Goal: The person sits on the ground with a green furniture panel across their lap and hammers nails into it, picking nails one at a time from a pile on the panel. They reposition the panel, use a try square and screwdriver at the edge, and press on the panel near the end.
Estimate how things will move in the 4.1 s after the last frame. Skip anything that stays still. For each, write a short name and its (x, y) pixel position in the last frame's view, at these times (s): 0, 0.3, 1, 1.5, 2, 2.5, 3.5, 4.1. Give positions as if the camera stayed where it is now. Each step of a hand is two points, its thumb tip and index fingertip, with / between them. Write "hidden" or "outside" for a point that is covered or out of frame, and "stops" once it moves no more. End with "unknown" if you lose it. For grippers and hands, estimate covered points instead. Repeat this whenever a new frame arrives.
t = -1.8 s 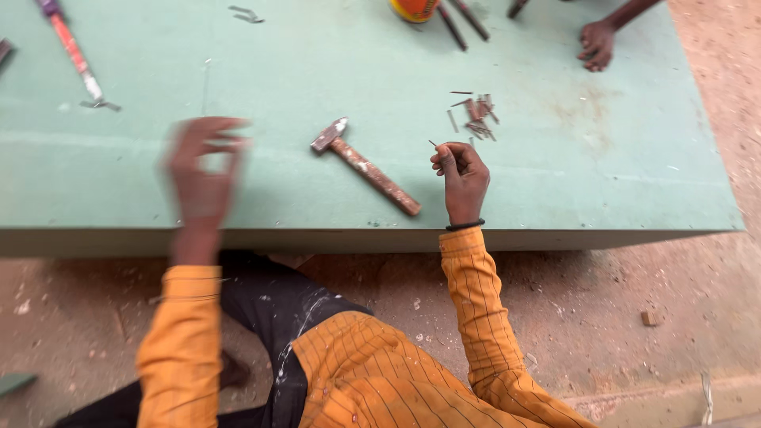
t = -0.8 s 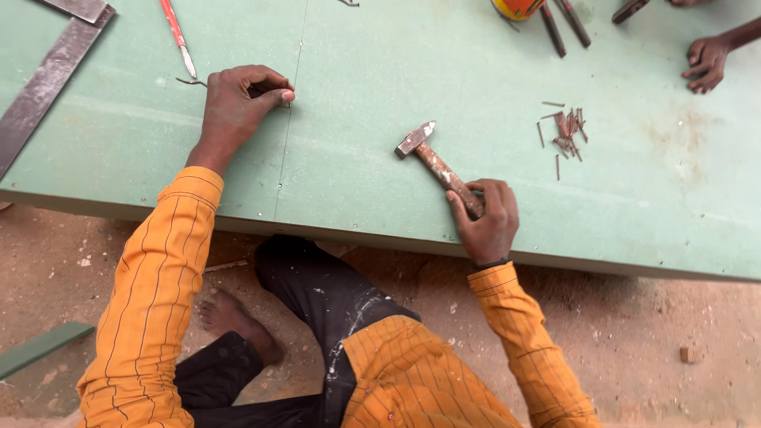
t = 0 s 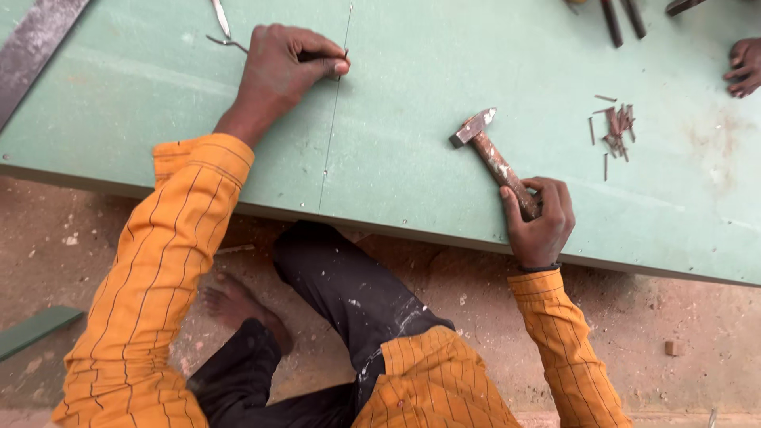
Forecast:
wooden-handled hammer: (497, 166) (490, 165) (483, 175) (439, 79) (407, 106) (411, 89) (483, 48) (453, 66)
small straight nail: (344, 62) (341, 65) (341, 70) (345, 72) stops
left hand: (342, 63)/(344, 54) (342, 68)/(342, 58) (341, 72)/(342, 60) (345, 74)/(346, 61) (346, 83)/(347, 70) (346, 80)/(346, 68) (347, 78)/(348, 64) (333, 71)/(347, 66)
right hand: (505, 187)/(525, 186) (503, 188)/(524, 186) (486, 214)/(470, 211) (440, 135)/(453, 118) (426, 142)/(434, 132) (433, 139)/(442, 127) (470, 114)/(472, 106) (446, 127)/(450, 124)

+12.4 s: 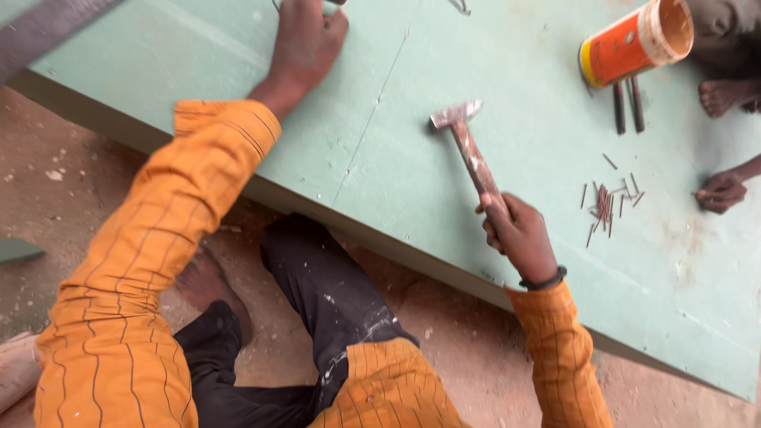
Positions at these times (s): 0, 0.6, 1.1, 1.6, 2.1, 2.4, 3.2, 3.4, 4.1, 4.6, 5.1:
wooden-handled hammer: (476, 166) (480, 169) (472, 157) (466, 148) (471, 153) (472, 152) (480, 159) (478, 158) (177, 256) (124, 196) (125, 196)
metal try square: (48, 26) (48, 26) (48, 26) outside outside outside (219, 78) (215, 87) (2, 233) (48, 210) (54, 222)
purple and red screwdriver: hidden outside outside outside (108, 31) (114, 27) (188, 140) (183, 154) (68, 291) (89, 247) (81, 253)
left hand: (337, 14)/outside outside (72, 22)/outside (72, 38)/(34, 31) (141, 67)/(135, 103) (152, 54)/(151, 110) (236, 150)/(232, 174) (241, 173)/(209, 189) (113, 272)/(99, 293) (110, 217)/(102, 241) (89, 217)/(95, 252)
right hand: (482, 197)/(477, 215) (486, 197)/(483, 205) (480, 184)/(476, 195) (477, 177)/(470, 190) (488, 178)/(474, 190) (489, 174)/(476, 186) (492, 184)/(481, 201) (472, 184)/(473, 201) (226, 286)/(240, 293) (115, 186)/(150, 222) (169, 220)/(164, 196)

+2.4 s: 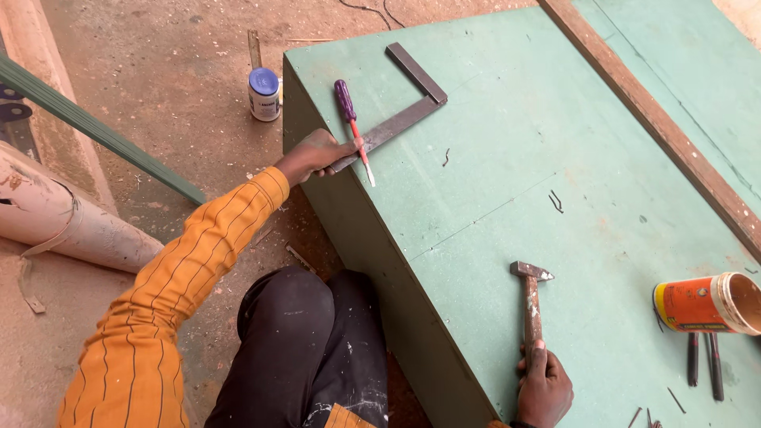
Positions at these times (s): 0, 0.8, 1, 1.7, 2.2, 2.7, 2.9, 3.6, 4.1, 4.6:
wooden-handled hammer: (531, 311) (536, 318) (534, 314) (294, 237) (272, 208) stops
metal try square: (398, 124) (396, 162) (393, 161) (215, 167) (227, 183) (222, 195) (224, 198) (231, 199) stops
purple and red screwdriver: (353, 124) (345, 188) (340, 190) (211, 228) (227, 224) (218, 225) stops
left hand: (363, 140)/(338, 165) (371, 202)/(354, 218) (368, 212)/(340, 213) (249, 228)/(228, 238) (258, 212)/(240, 223) (247, 206)/(228, 228) (243, 209)/(224, 231) (240, 224)/(229, 216) (139, 155)/(122, 149) (241, 239)/(210, 234)
right hand: (540, 340)/(523, 349) (539, 348)/(523, 362) (521, 335)/(516, 354) (305, 273)/(305, 288) (274, 199)/(270, 233) (278, 241)/(288, 225) (281, 262)/(285, 239) (282, 248)/(281, 243) (491, 346)/(491, 347) (405, 343)/(401, 340)

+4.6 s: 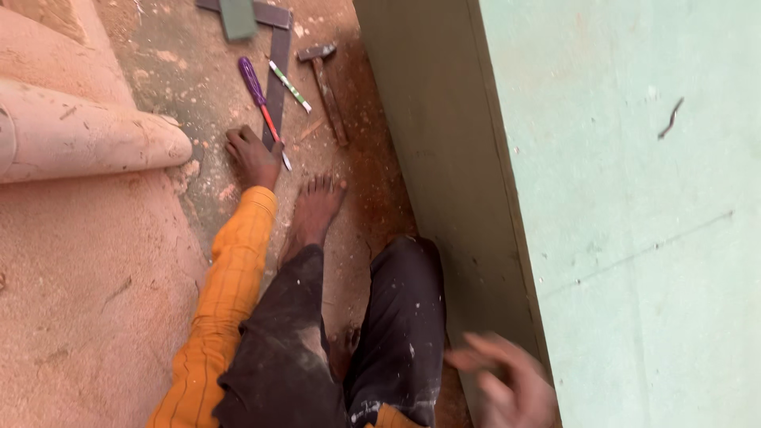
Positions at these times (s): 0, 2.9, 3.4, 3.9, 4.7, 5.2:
left hand: (287, 130)/(247, 116) outside (382, 212)/(366, 188) (579, 149)/(611, 73) (507, 306)/(573, 301) (527, 275)/(560, 283)
right hand: (479, 344)/(472, 332) (380, 223)/(376, 222) outside outside (752, 235)/outside outside

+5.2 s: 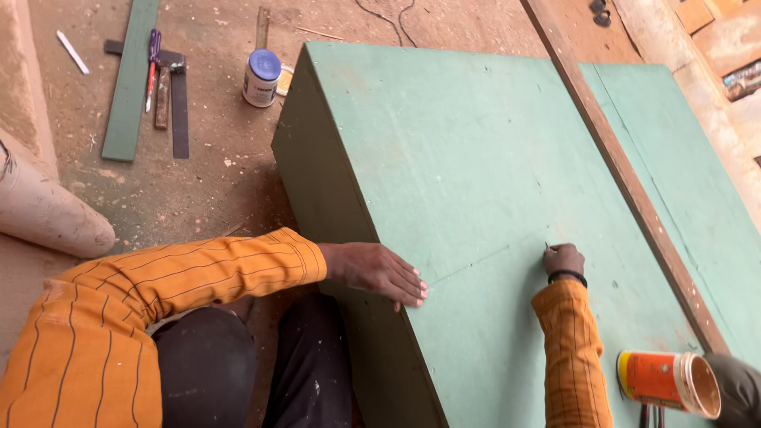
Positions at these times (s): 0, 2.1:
right hand: (544, 243)/(547, 242) (427, 93)/(442, 80)

